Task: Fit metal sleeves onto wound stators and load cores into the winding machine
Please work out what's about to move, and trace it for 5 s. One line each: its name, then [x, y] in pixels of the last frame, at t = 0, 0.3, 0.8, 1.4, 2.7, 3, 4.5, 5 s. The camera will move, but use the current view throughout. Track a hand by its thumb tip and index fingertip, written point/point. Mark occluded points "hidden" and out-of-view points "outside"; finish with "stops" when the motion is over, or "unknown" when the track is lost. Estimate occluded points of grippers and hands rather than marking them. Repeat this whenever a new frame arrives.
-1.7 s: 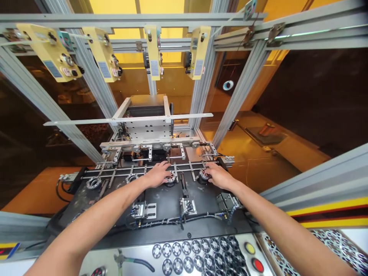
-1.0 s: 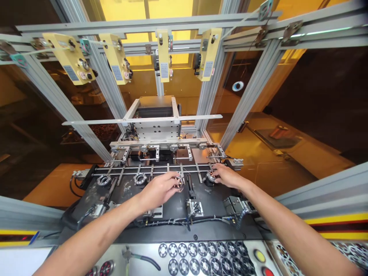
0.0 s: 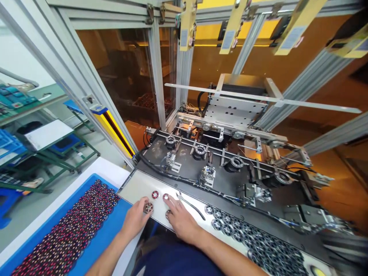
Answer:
copper-wound stator: [168, 215] [164, 206] stops
black core with metal sleeve: [217, 224] [216, 226] [214, 231] [192, 219] [177, 202] [169, 135] [169, 139] [169, 139]
left hand: [149, 210]/[149, 202] [149, 209]/[146, 199] [165, 211]/[162, 199] [185, 210]/[191, 209] [163, 214]/[169, 195] [152, 201]/[144, 187] unknown
right hand: [170, 218]/[167, 217] [190, 220]/[186, 214] [214, 233]/[211, 229] [198, 224]/[195, 215] [179, 191]/[178, 202] [170, 138]/[172, 143] unknown

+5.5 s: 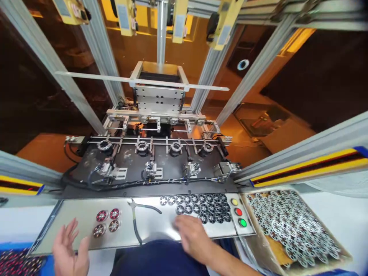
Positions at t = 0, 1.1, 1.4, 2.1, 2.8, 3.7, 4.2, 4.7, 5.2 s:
black core with metal sleeve: hidden [130, 232] [124, 230] [129, 166] [141, 146] stops
black core with metal sleeve: [180, 209] [180, 209] [180, 209] [180, 209] [180, 209] [180, 209] [178, 213] [172, 221] [147, 230]
left hand: [91, 229]/[68, 220] [124, 237]/[135, 210] [117, 235]/[124, 219] [105, 217]/[114, 201] [105, 202]/[110, 201] [107, 215]/[110, 210] [134, 220]/[135, 216] [151, 233]/[152, 223] [139, 234]/[148, 221]

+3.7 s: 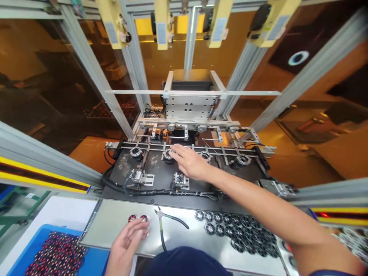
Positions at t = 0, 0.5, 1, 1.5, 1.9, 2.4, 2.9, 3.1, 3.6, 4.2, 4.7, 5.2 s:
black core with metal sleeve: [210, 228] [208, 235] [203, 244] [183, 258] outside [199, 187] [206, 157] stops
black core with metal sleeve: [237, 244] [237, 244] [237, 244] [237, 244] [237, 244] [237, 244] [237, 244] [237, 244] [237, 244] [237, 244] [233, 257] [194, 251]
left hand: [142, 228]/[142, 221] [166, 238]/[165, 231] [184, 258]/[182, 243] [176, 262]/[182, 244] outside/[186, 250] [176, 248]/[175, 218] [172, 218]/[169, 211] [173, 217]/[170, 210] [168, 221]/[165, 214] [170, 240]/[167, 229] [196, 251]/[193, 239] [194, 255]/[195, 235]
right hand: [181, 167]/[171, 158] [213, 243]/[209, 236] [205, 250]/[203, 247] [186, 269]/[183, 259] outside [204, 191]/[204, 200] [205, 159]/[203, 158] [204, 159]/[202, 158] [209, 160]/[204, 158] [238, 194]/[231, 181] [240, 263]/[236, 260] [198, 270]/[196, 253]

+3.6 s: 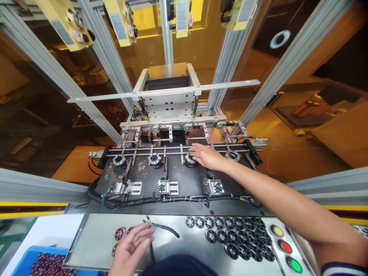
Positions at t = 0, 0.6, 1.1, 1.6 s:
black core with metal sleeve: [232, 250] [232, 250] [224, 262] [172, 271]
left hand: [147, 236]/[147, 225] [147, 258]/[149, 243] [176, 267]/[177, 251] outside/[173, 252]
right hand: [195, 160]/[190, 158] [220, 199]/[212, 186] [229, 269]/[225, 267] outside

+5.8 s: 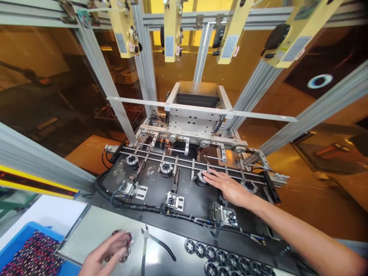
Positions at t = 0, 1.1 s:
left hand: [126, 241]/[131, 228] [164, 184]/[170, 170]
right hand: [229, 188]/[203, 179] [223, 183]/[203, 179]

